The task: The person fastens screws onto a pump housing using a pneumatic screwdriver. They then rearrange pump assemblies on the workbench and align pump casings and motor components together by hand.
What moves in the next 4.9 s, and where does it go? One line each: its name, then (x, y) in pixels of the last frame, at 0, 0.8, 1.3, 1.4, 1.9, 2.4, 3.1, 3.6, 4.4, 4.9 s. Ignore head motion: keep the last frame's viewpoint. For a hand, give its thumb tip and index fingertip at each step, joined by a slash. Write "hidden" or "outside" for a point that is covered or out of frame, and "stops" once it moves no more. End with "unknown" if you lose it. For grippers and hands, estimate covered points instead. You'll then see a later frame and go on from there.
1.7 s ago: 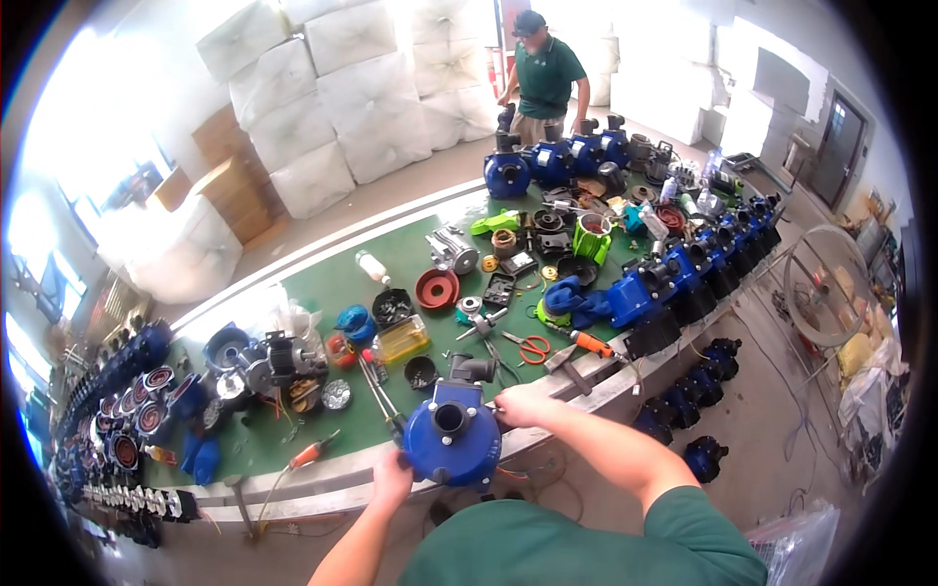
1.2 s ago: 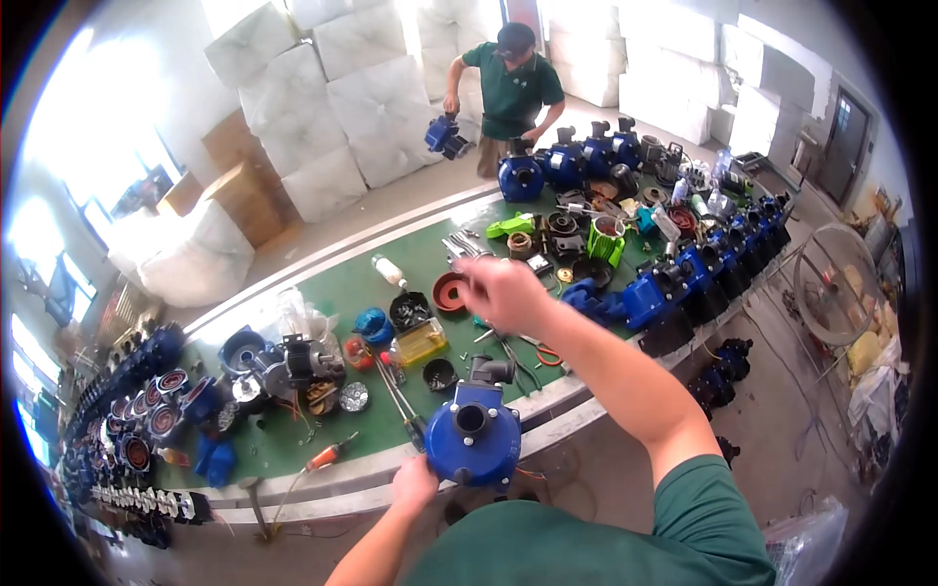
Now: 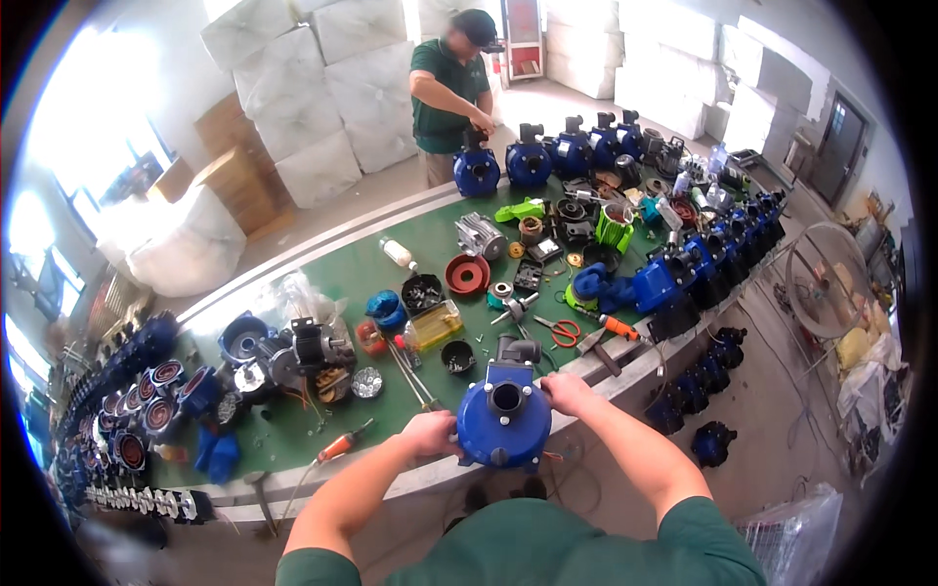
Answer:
blue pump and motor assembly: (504, 412) (516, 411) (513, 406) (515, 407) (522, 407) (518, 411) (519, 411) (513, 411) (494, 418) (485, 426)
left hand: (462, 454)/(455, 433) (471, 454)/(466, 451) (482, 470)/(488, 462) (486, 472)/(488, 463) (492, 472)/(491, 462) (470, 426)/(465, 419) (470, 404)/(466, 400) (466, 401)/(462, 397) (455, 401)/(452, 399) (448, 409)/(443, 407)
right hand: (541, 393)/(546, 391) (550, 447)/(548, 441) (555, 430)/(548, 423) (558, 429)/(555, 425) (567, 441)/(571, 439) (564, 446)/(566, 444) (560, 442)/(564, 436) (561, 437)/(559, 434) (611, 368)/(611, 362) (612, 338)/(610, 328)

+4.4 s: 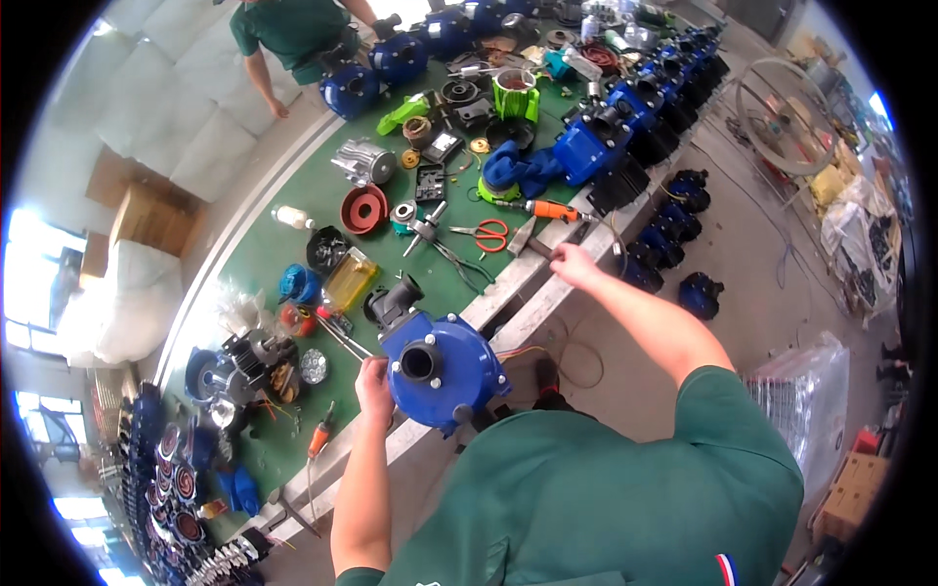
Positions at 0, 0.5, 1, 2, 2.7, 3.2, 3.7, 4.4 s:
orange pneumatic screwdriver with socket: (553, 211) (545, 213) (535, 241) (533, 367) (525, 364) (520, 369) (518, 370) (531, 352)
left hand: (393, 365)/(389, 364) (392, 374)/(386, 372) (399, 343)/(388, 325) (397, 360)/(370, 343) (417, 370)/(394, 354) (420, 371)/(392, 355) (419, 367)/(396, 351) (428, 366)/(397, 354)
right hand: (554, 263)/(552, 255) (549, 222)/(543, 212) (547, 247)/(528, 234) (526, 377)/(519, 334) (517, 375)/(517, 341) (506, 382)/(508, 358) (504, 380)/(507, 356) (517, 357)/(523, 317)

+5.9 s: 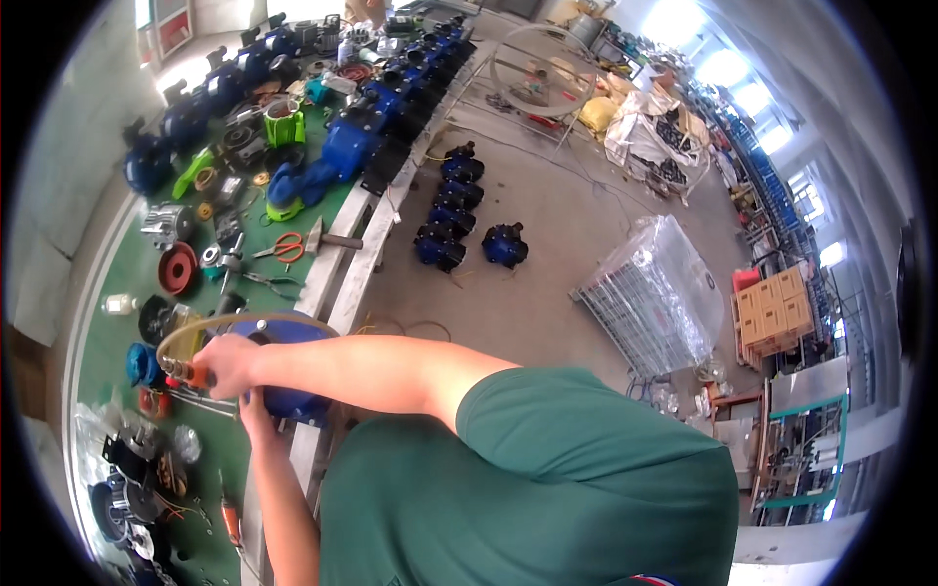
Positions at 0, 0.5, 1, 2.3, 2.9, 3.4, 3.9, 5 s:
blue pump and motor assembly: (286, 374) (285, 368) (287, 357) (274, 364) (273, 373) (269, 350) (273, 352) (294, 344)
orange pneumatic screwdriver with socket: (191, 372) (198, 374) (287, 281) (317, 326) (313, 318) (259, 418) (260, 421) (311, 416)
left hand: (252, 376)/(250, 373) (251, 378)/(246, 374) (261, 371)/(248, 369) (234, 375)/(245, 372) (294, 414)/(283, 412) (294, 403)/(284, 399) (291, 375)/(288, 373) (263, 387)/(269, 383)
right hand: (218, 395)/(207, 380) (222, 396)/(213, 379) (266, 314)/(258, 271) (323, 345)/(316, 332) (303, 353)/(309, 337) (285, 434)/(273, 418) (280, 440)/(267, 425) (312, 434)/(293, 424)

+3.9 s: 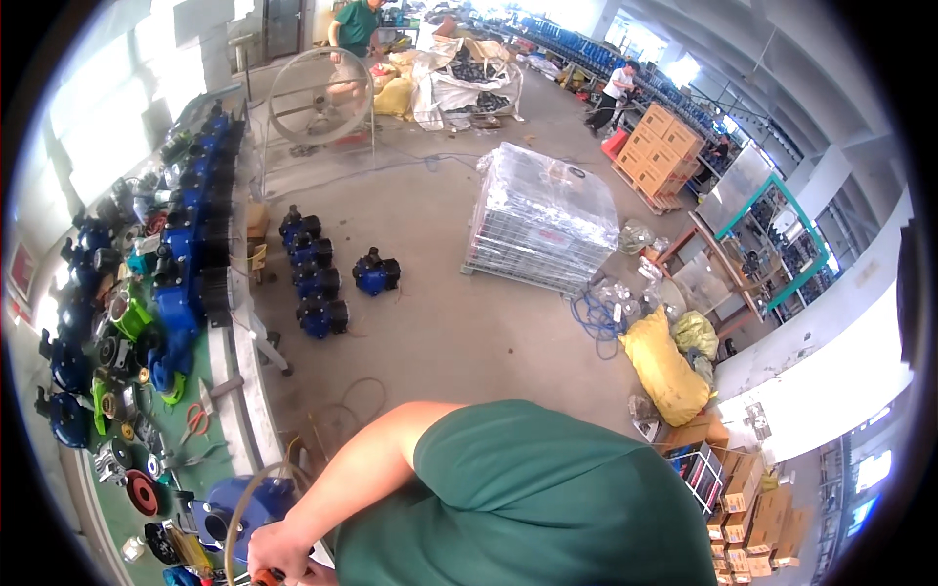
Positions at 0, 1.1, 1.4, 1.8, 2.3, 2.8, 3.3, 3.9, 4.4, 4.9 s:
blue pump and motor assembly: (246, 513) (254, 496) (255, 497) (260, 511) (258, 522) (261, 524) (262, 523) (249, 516) (253, 518) (259, 509)
orange pneumatic screwdriver with socket: (267, 577) (291, 552) (286, 554) (181, 432) (181, 462) (184, 503) (188, 503) (179, 479) (193, 545) (212, 549)
left hand: (271, 521)/(270, 520) (261, 544)/(265, 537) (264, 546)/(268, 538) (261, 561)/(260, 560) (254, 563)/(251, 563) (252, 565)/(250, 565) (255, 566)/(253, 565) (249, 553)/(247, 554) (252, 556)/(232, 557) (253, 544)/(241, 542)
right hand: (291, 581)/(274, 577) (304, 564)/(285, 566) (300, 567)/(279, 570) (184, 460)/(163, 444) (192, 487)/(178, 480) (207, 514)/(199, 516) (208, 514)/(199, 518) (197, 498)/(184, 497) (217, 565)/(196, 563) (235, 565)/(217, 563)

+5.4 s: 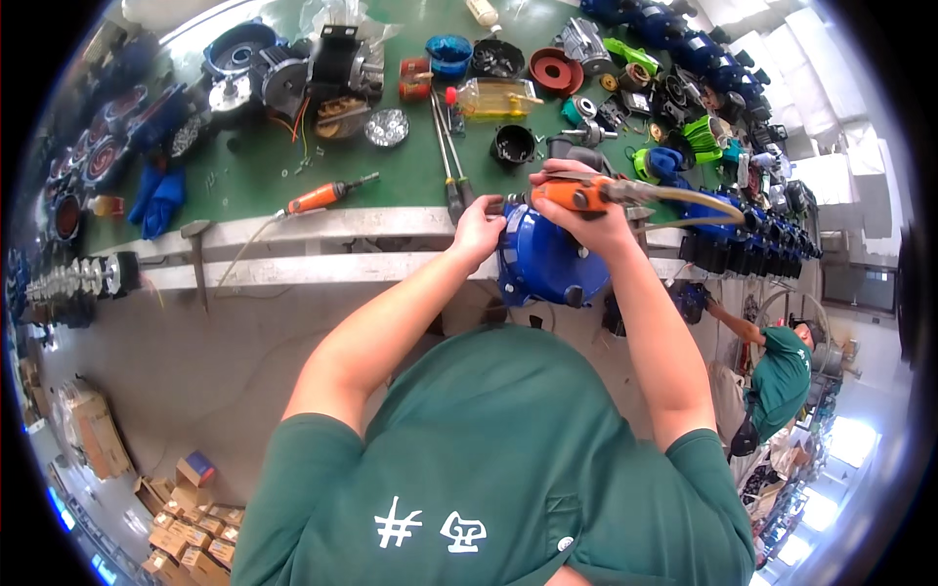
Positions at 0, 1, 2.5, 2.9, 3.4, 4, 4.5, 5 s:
blue pump and motor assembly: (555, 242) (557, 218) (578, 242) (570, 237) (575, 232) (583, 239) (581, 235) (546, 231)
orange pneumatic screwdriver with socket: (572, 195) (549, 292) (615, 295) (611, 291) (620, 283) (654, 212) (662, 215) (662, 215)
left hand: (501, 219)/(500, 200) (507, 287)/(494, 267) (585, 227)/(586, 189) (576, 223)/(578, 193) (575, 223)/(577, 193) (577, 233)/(581, 201) (579, 229)/(576, 195) (472, 241)/(461, 229)
right hand: (539, 209)/(544, 173) (527, 305)/(519, 279) (591, 308)/(591, 292) (586, 302)/(589, 290) (596, 294)/(598, 279) (649, 224)/(655, 207) (642, 242)/(646, 229) (598, 221)/(596, 207)

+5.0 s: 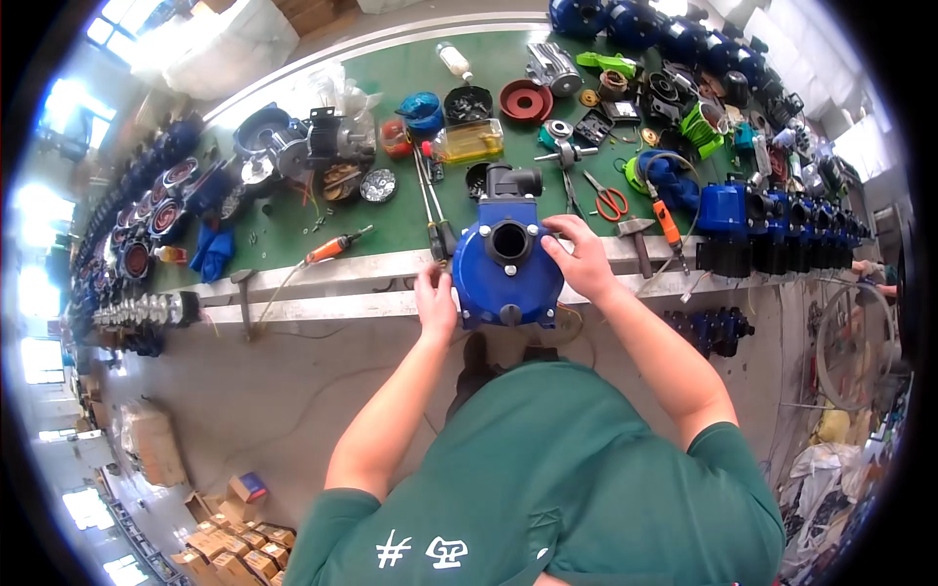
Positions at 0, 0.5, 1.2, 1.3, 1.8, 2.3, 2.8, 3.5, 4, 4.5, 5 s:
blue pump and motor assembly: (507, 258) (524, 263) (563, 265) (539, 254) (539, 248) (552, 248) (529, 247) stops
left hand: (445, 276)/(439, 267) (478, 314)/(487, 317) (527, 229)/(531, 239) (524, 205)/(529, 214) (572, 235)/(576, 208) (532, 218)/(529, 207) (508, 209)/(494, 196) (509, 208)/(491, 196) (508, 209)/(492, 198) (503, 209)/(486, 196) (482, 206)/(471, 194)
right hand: (549, 239)/(549, 226) (544, 169)/(531, 182) (620, 261)/(625, 249) (587, 262)/(599, 252) (553, 263)/(565, 257) (608, 290)/(604, 285) (579, 281)/(580, 279) (582, 278)/(580, 279) (581, 272)/(582, 285) (579, 277)/(577, 285) (567, 274)/(565, 272)

